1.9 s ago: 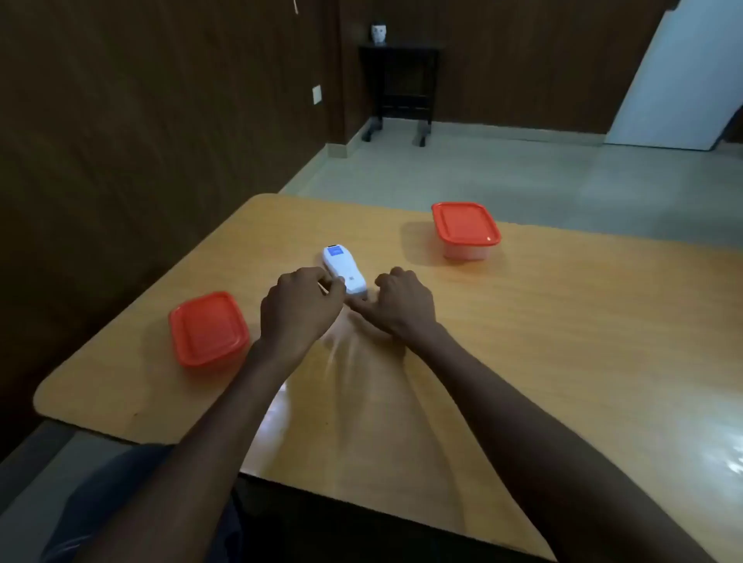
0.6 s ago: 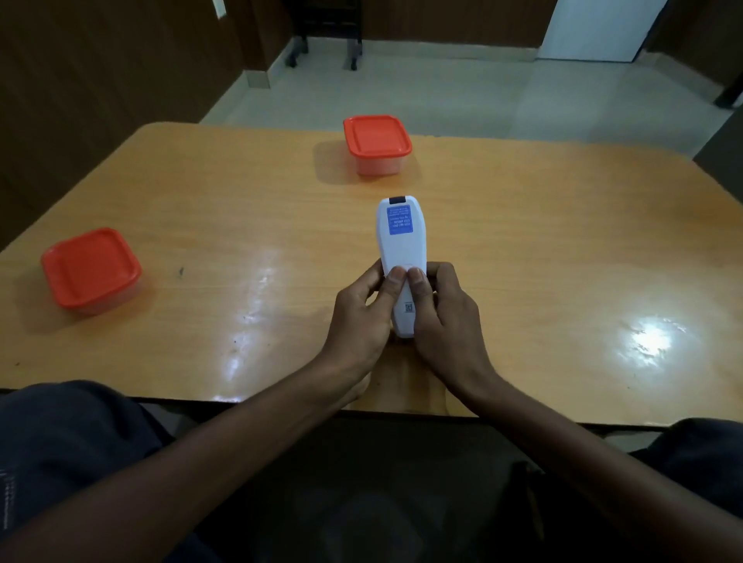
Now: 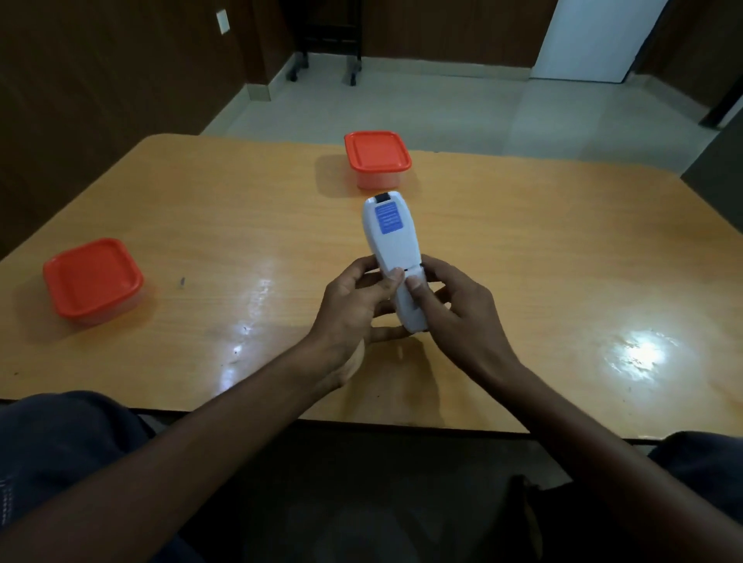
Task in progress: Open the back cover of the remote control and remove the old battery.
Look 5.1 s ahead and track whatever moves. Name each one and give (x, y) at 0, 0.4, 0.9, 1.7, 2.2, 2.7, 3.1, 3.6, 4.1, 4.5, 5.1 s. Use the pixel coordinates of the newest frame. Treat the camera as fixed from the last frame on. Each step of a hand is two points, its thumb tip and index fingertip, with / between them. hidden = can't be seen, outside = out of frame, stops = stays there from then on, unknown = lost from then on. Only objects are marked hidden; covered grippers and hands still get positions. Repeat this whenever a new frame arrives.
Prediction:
white remote control: (396, 260) (360, 260) (357, 280) (350, 288) (340, 291) (337, 292) (343, 292) (338, 290) (335, 289) (337, 292) (344, 295)
white battery cover: (410, 302) (415, 297) (466, 278) stops
red battery: hidden (364, 286) (364, 286) (364, 286) (328, 305) (334, 299) (380, 298) (419, 297) (447, 296) stops
left hand: (399, 272)/(396, 259) (370, 265)/(367, 262) (366, 276)/(361, 280) (344, 334)/(345, 266) (340, 336)/(346, 267) (340, 336)/(346, 270) (341, 336)/(347, 270) (341, 333)/(345, 268) (330, 332)/(343, 271) (343, 335)/(343, 270) (326, 243)/(323, 245)
right hand: (411, 275)/(414, 249) (399, 307)/(410, 276) (449, 284)/(483, 275) (362, 308)/(351, 286) (347, 280)/(347, 281) (344, 291)/(351, 285) (418, 289)/(417, 289) (351, 302)/(365, 295) (354, 290)/(361, 283) (419, 287)/(418, 284) (383, 218)/(389, 208)

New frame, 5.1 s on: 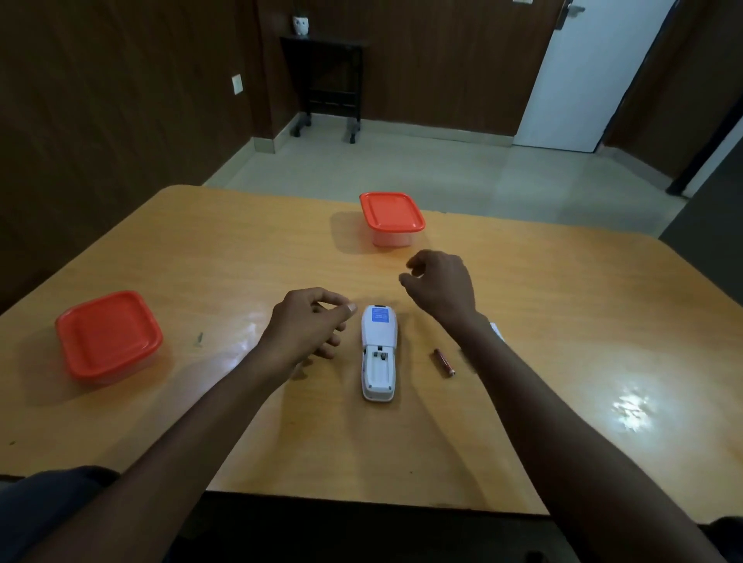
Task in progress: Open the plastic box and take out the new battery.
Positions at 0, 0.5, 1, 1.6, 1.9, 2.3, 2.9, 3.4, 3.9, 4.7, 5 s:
larger clear plastic box: (394, 236) (386, 241) (397, 286) (401, 312) (391, 314) (394, 299) (386, 311) (386, 293) (387, 293) (502, 348) (576, 403)
larger red lid: (392, 211) (396, 210) (400, 254) (414, 285) (414, 289) (418, 277) (412, 290) (430, 258) (459, 276) (462, 285) (462, 285)
left hand: (355, 304)/(350, 304) (349, 294)/(347, 298) (361, 274)/(360, 280) (355, 262)/(377, 281) (372, 270)/(388, 275) (425, 360)/(383, 248) (436, 356)/(374, 261) (414, 346)/(358, 257) (420, 345)/(351, 262) (522, 446)/(461, 321) (551, 477)/(537, 399)
right hand: (405, 277)/(410, 267) (409, 242)/(404, 238) (417, 305)/(415, 300) (414, 332)/(414, 298) (411, 343)/(430, 323) (419, 320)/(428, 302) (411, 338)/(421, 319) (462, 284)/(464, 274) (490, 303)/(490, 291) (543, 351)/(538, 326) (616, 383)/(608, 361)

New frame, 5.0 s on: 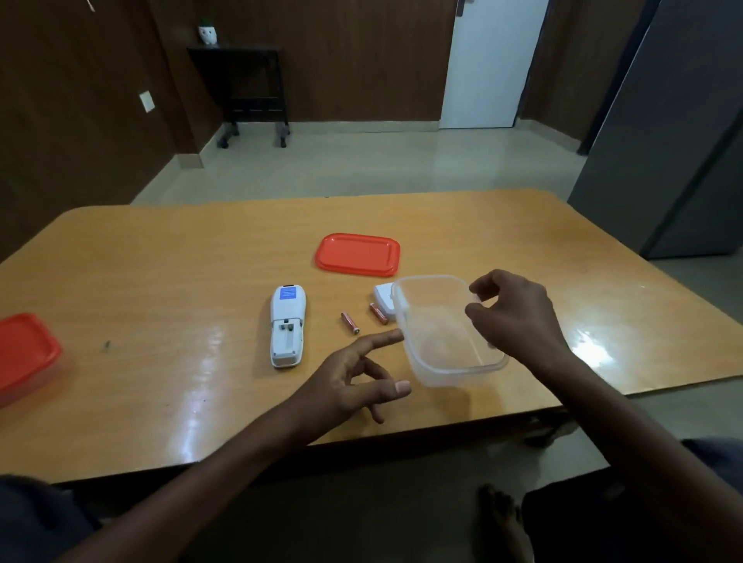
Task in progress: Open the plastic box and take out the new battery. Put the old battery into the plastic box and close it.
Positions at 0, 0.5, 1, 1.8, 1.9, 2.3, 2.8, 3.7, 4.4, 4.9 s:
red battery: (378, 312) (378, 312) (394, 309) (422, 304) (437, 316) (446, 329) (443, 331) (443, 331) hidden hidden
red battery: (349, 322) (349, 322) (364, 322) (392, 323) (408, 324) (413, 334) (413, 334) (413, 334) hidden hidden
larger clear plastic box: (447, 330) (440, 337) (435, 338) (435, 338) (435, 338) (435, 338) (435, 338) (435, 338) (435, 338) (436, 370)
larger red lid: (358, 254) (358, 254) (358, 254) (358, 254) (358, 254) (358, 254) (365, 253) (436, 281) (434, 327) (434, 329)
left hand: (408, 386)/(406, 330) (363, 336)/(371, 315) (339, 337)/(361, 316) (397, 304)/(395, 294) (416, 307)/(416, 299) (417, 283)/(415, 285) (335, 254)/(330, 238) (405, 322)/(420, 300) (411, 377)/(427, 354) (400, 372)/(425, 357)
right hand: (476, 306)/(471, 291) (432, 293)/(437, 284) (382, 313)/(387, 312) (429, 302)/(427, 297) (445, 313)/(444, 309) (437, 314)/(442, 311) (402, 270)/(411, 258) (464, 250)/(454, 250) (457, 292)/(452, 291) (455, 294)/(456, 299)

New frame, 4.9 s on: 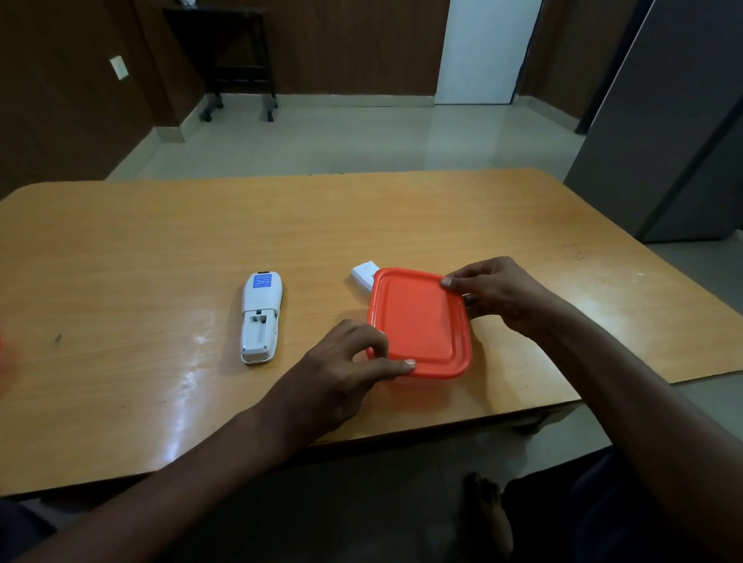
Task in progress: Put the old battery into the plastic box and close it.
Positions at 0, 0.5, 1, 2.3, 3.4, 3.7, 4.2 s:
larger clear plastic box: (418, 374) (421, 373) (408, 368) (387, 356) (335, 298) (343, 302) (335, 302)
larger red lid: (419, 322) (419, 322) (411, 337) (391, 343) (343, 286) (351, 292) (343, 290)
left hand: (381, 371)/(408, 355) (385, 373)/(410, 356) (369, 319)/(370, 300) (347, 305)/(344, 315) (275, 241)/(309, 259) (308, 220)/(324, 255) (276, 237)/(303, 261)
right hand: (443, 284)/(444, 288) (458, 346)/(448, 303) (437, 285)/(443, 299) (386, 266)/(406, 283) (395, 238)/(392, 246) (404, 229)/(403, 267) (404, 242)/(392, 250)

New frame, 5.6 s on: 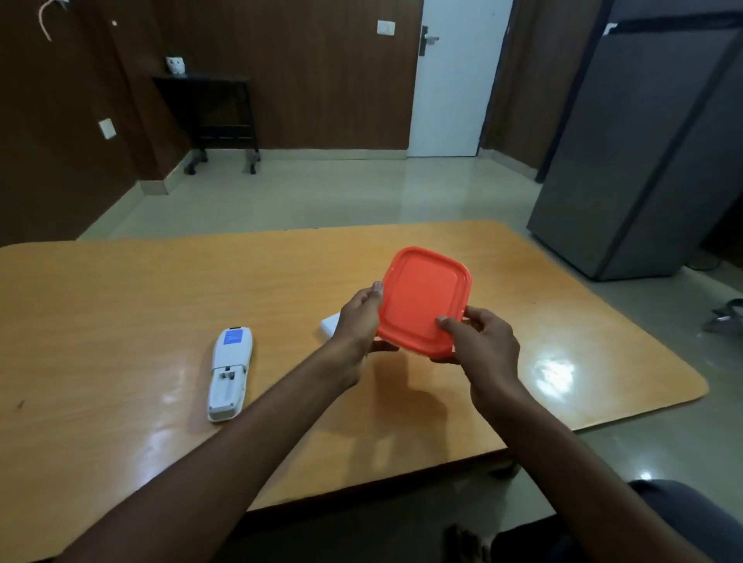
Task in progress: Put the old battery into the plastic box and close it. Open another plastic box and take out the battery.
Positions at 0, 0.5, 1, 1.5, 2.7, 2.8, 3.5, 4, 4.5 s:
larger clear plastic box: (421, 316) (475, 281) (467, 251) (477, 236) hidden hidden (452, 247) stops
larger red lid: (424, 301) (479, 259) (470, 232) (479, 219) hidden hidden (455, 234) stops
small clear plastic box: hidden hidden hidden hidden hidden outside (101, 384) (214, 385) (251, 369)
small red lid: hidden hidden hidden hidden outside outside (117, 349) (229, 363) (268, 356)
left hand: (377, 281)/(392, 293) (420, 306)/(403, 280) (421, 306)/(406, 283) (421, 306)/(408, 282) outside outside (76, 336)/(176, 328) (184, 331)/(262, 344) (297, 395)/(270, 342)
right hand: (443, 318)/(462, 307) (504, 274)/(506, 270) (462, 241)/(476, 240) (481, 227)/(487, 223) (27, 389)/(36, 357) outside (195, 381)/(198, 356) (231, 410)/(244, 377) (254, 354)/(260, 336)

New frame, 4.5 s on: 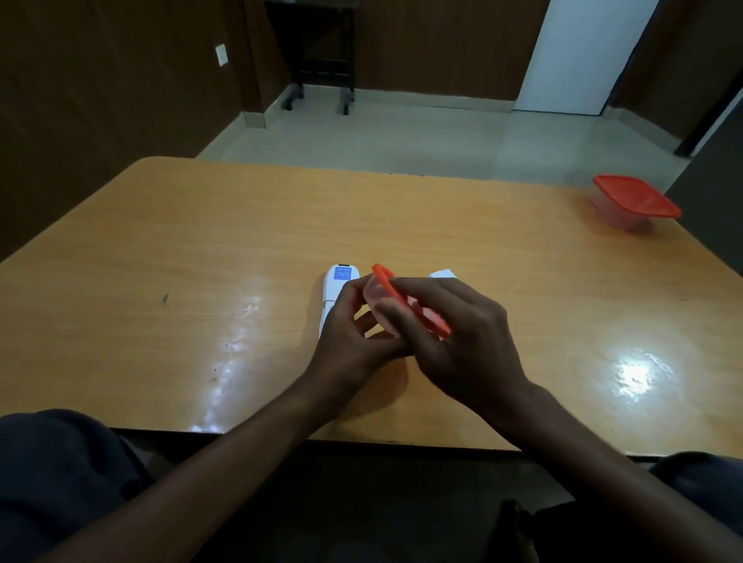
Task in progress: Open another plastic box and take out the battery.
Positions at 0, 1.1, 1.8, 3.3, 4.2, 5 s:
small clear plastic box: (389, 310) (384, 315) (393, 315) (451, 351) (431, 378) (431, 378)
small red lid: (409, 300) (395, 283) (465, 251) (479, 267) stops
black battery: hidden hidden (395, 311) (448, 325) (390, 312) (380, 324)
left hand: (413, 345)/(389, 286) (412, 347)/(364, 285) (421, 346)/(378, 262) (447, 387)/(427, 321) (367, 343)/(365, 313) (348, 345)/(327, 307)
right hand: (395, 295)/(394, 277) (420, 280)/(417, 283) (507, 251)/(493, 223) (451, 324)/(448, 320) (404, 320)/(398, 311) (458, 318)/(449, 313)

